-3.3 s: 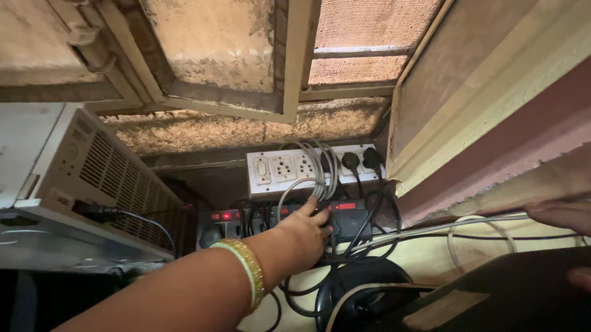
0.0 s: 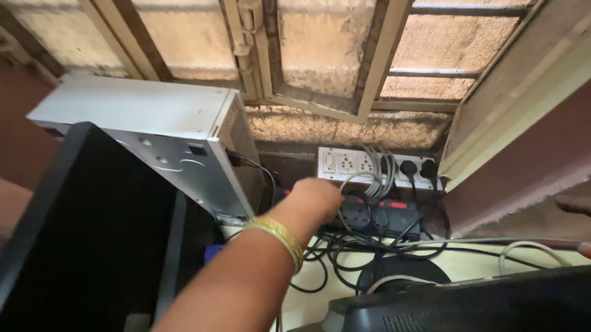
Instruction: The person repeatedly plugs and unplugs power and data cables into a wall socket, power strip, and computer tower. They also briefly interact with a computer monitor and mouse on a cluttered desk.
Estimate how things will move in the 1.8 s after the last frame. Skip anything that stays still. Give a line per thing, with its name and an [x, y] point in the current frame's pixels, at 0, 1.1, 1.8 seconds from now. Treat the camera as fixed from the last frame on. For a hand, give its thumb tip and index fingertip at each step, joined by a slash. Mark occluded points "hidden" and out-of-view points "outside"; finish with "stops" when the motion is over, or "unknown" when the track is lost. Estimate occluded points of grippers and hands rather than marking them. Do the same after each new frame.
left hand: [326, 213]/[327, 206] [233, 112]/[214, 93] [233, 104]/[216, 95]

